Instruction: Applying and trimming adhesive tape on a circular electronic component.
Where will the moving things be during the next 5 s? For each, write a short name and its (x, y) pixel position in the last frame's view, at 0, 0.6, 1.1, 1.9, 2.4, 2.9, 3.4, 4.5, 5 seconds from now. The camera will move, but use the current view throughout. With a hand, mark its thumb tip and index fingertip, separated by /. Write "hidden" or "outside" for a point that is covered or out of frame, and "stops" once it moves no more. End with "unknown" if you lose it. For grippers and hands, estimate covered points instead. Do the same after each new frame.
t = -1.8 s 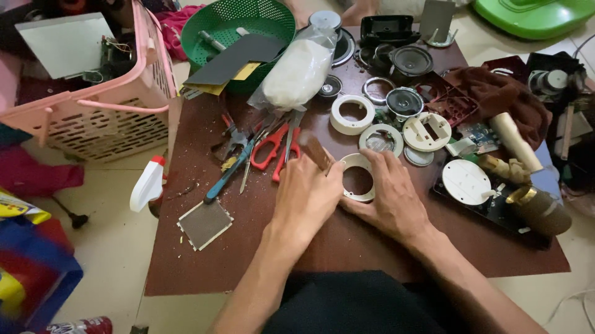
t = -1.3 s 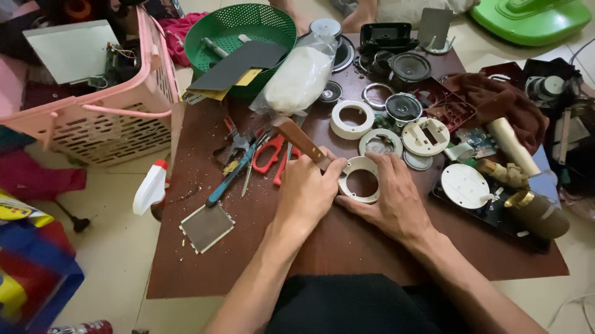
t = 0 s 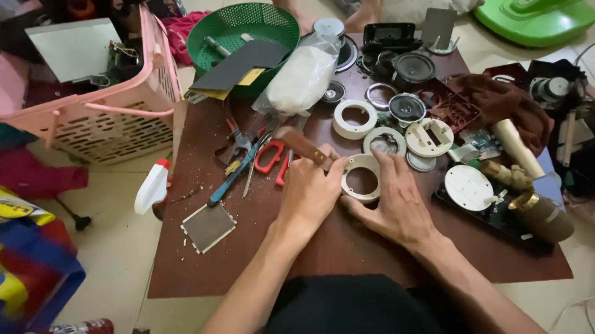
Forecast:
wooden-handled knife: (323, 160) (293, 176) (317, 182) (317, 188) (320, 192) (319, 184) (311, 165) (333, 177) (323, 190)
left hand: (346, 161)/(341, 168) (329, 166)/(328, 178) (342, 173)/(335, 183) (345, 172)/(340, 184) (344, 175)/(341, 183) (345, 170)/(339, 183) (341, 165)/(332, 175) (355, 179)/(348, 188) (349, 174)/(347, 187)

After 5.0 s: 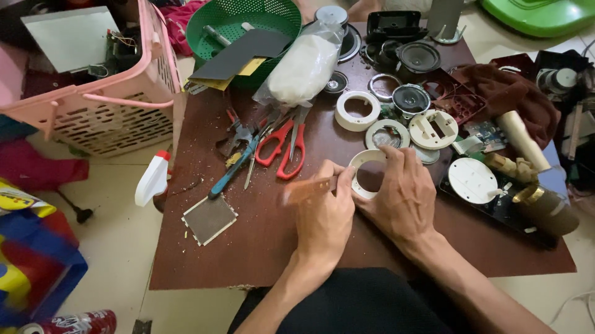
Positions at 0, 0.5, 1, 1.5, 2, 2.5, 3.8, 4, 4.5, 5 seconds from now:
wooden-handled knife: (325, 185) (322, 173) (324, 163) (322, 158) (323, 163) (326, 202) (334, 195) (332, 181) (326, 192) (328, 163)
left hand: (353, 168)/(350, 181) (354, 168)/(346, 180) (349, 169)/(346, 178) (348, 166)/(346, 175) (352, 167)/(348, 179) (361, 173)/(358, 181) (367, 173)/(359, 180) (362, 163)/(356, 177) (358, 168)/(360, 176) (357, 165)/(352, 174)
right hand: (347, 190)/(382, 144) (349, 187)/(385, 144) (349, 189)/(385, 145) (347, 188)/(385, 144) (350, 189)/(384, 145) (350, 185)/(385, 143) (359, 176)/(384, 142) (355, 185)/(383, 144) (351, 186)/(385, 142) (350, 186)/(385, 143)

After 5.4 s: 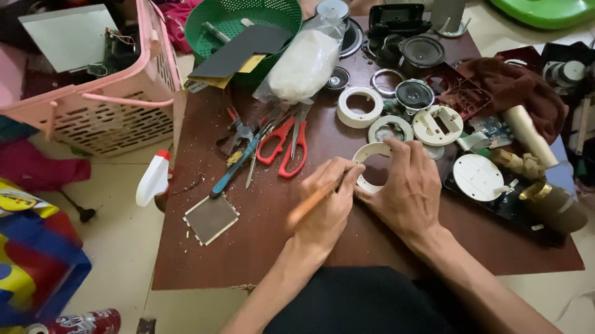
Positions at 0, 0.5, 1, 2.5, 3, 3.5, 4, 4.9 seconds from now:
white plastic ring housing: (374, 167) (374, 169) (374, 164) (369, 154) (370, 154) (370, 153) (369, 152) (362, 155)
wooden-handled knife: (327, 189) (327, 158) (324, 156) (305, 170) (307, 169) (302, 161) (312, 179) (304, 165)
left hand: (362, 164)/(361, 176) (358, 160)/(351, 172) (358, 152)/(350, 164) (347, 163)/(346, 170) (344, 157)/(347, 160) (341, 158)/(345, 165) (347, 165)/(349, 169) (347, 149)/(346, 162)
right hand: (351, 181)/(387, 137) (354, 190)/(382, 133) (357, 186)/(392, 134) (356, 178)/(378, 121) (360, 185)/(372, 120) (360, 184)/(373, 120) (361, 183)/(372, 119) (362, 182)/(362, 121)

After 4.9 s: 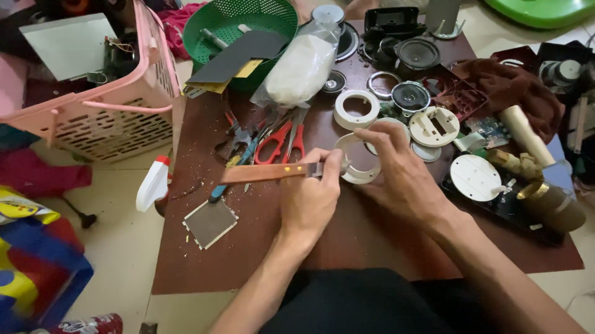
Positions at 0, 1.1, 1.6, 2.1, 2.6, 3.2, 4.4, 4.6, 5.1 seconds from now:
white plastic ring housing: (358, 159) (391, 142) (385, 147) (385, 150) (384, 152) (381, 150) (382, 149) (375, 153) (375, 159)
wooden-handled knife: (299, 170) (277, 171) (275, 175) stops
blue toothbrush: (237, 167) (246, 152) (225, 113) (345, 171) (344, 161) (338, 161) (354, 181) (363, 193) (334, 162)
left hand: (342, 154)/(342, 166) (258, 155)/(248, 151) (226, 108)/(228, 96) (341, 178)/(353, 162) (344, 170)/(362, 142) (342, 164)/(349, 160) (357, 179)/(367, 170) (365, 191)/(370, 173) (341, 163)/(354, 152)
right hand: (358, 185)/(357, 126) (370, 164)/(411, 113) (363, 168)/(404, 122) (364, 170)/(405, 131) (361, 174)/(401, 133) (358, 171)/(401, 131) (361, 172)/(400, 129) (362, 177)/(393, 131) (360, 188)/(387, 139)

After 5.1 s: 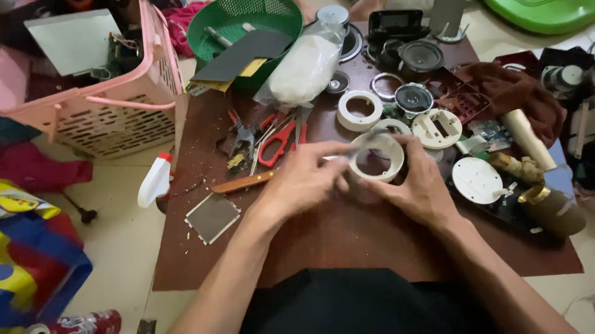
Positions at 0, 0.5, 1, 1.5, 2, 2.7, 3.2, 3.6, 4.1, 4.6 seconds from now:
white plastic ring housing: (377, 158) (372, 167) (379, 156) (375, 155) (378, 157) (376, 151) (368, 143) (373, 142) (375, 143) (366, 148)
blue toothbrush: (337, 161) (330, 188) (341, 193) (331, 193) (327, 189) (357, 195) (347, 186) (340, 186) (327, 182) (284, 152)
left hand: (343, 162)/(356, 150) (344, 186)/(361, 180) (347, 190)/(359, 189) (341, 185)/(348, 188) (348, 183)/(357, 185) (357, 188)/(364, 189) (346, 181)/(355, 186) (342, 182)/(347, 188) (330, 175)/(336, 184) (284, 153)/(283, 137)
right hand: (362, 187)/(390, 138) (358, 196)/(390, 142) (362, 183)/(396, 137) (359, 181)/(394, 135) (360, 182)/(398, 136) (368, 180)/(400, 129) (369, 168)/(398, 131) (369, 164)/(404, 134) (369, 163)/(404, 132) (368, 158)/(399, 134)

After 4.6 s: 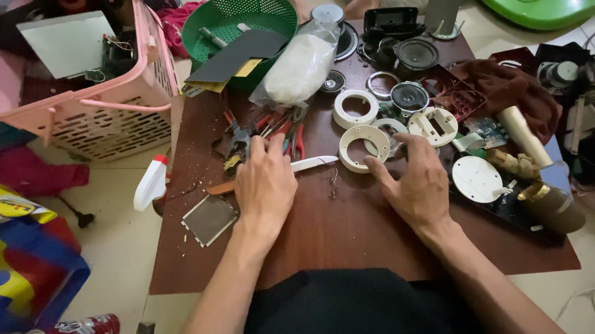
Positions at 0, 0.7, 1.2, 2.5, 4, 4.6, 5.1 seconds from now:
white plastic ring housing: (363, 148) (360, 154) (360, 154) (358, 152) (357, 166) stops
left hand: (282, 155)/(281, 138) (304, 168)/(290, 148) (300, 168)/(292, 149) (357, 178)/(354, 171) (340, 177)/(343, 177) (291, 170)/(283, 160) (287, 176)/(283, 156)
right hand: (366, 158)/(397, 134) (400, 162)/(391, 148) (403, 145)/(404, 148) (389, 157)/(392, 143) (360, 169)/(379, 135) (353, 191)/(365, 136) (346, 194)/(363, 137)

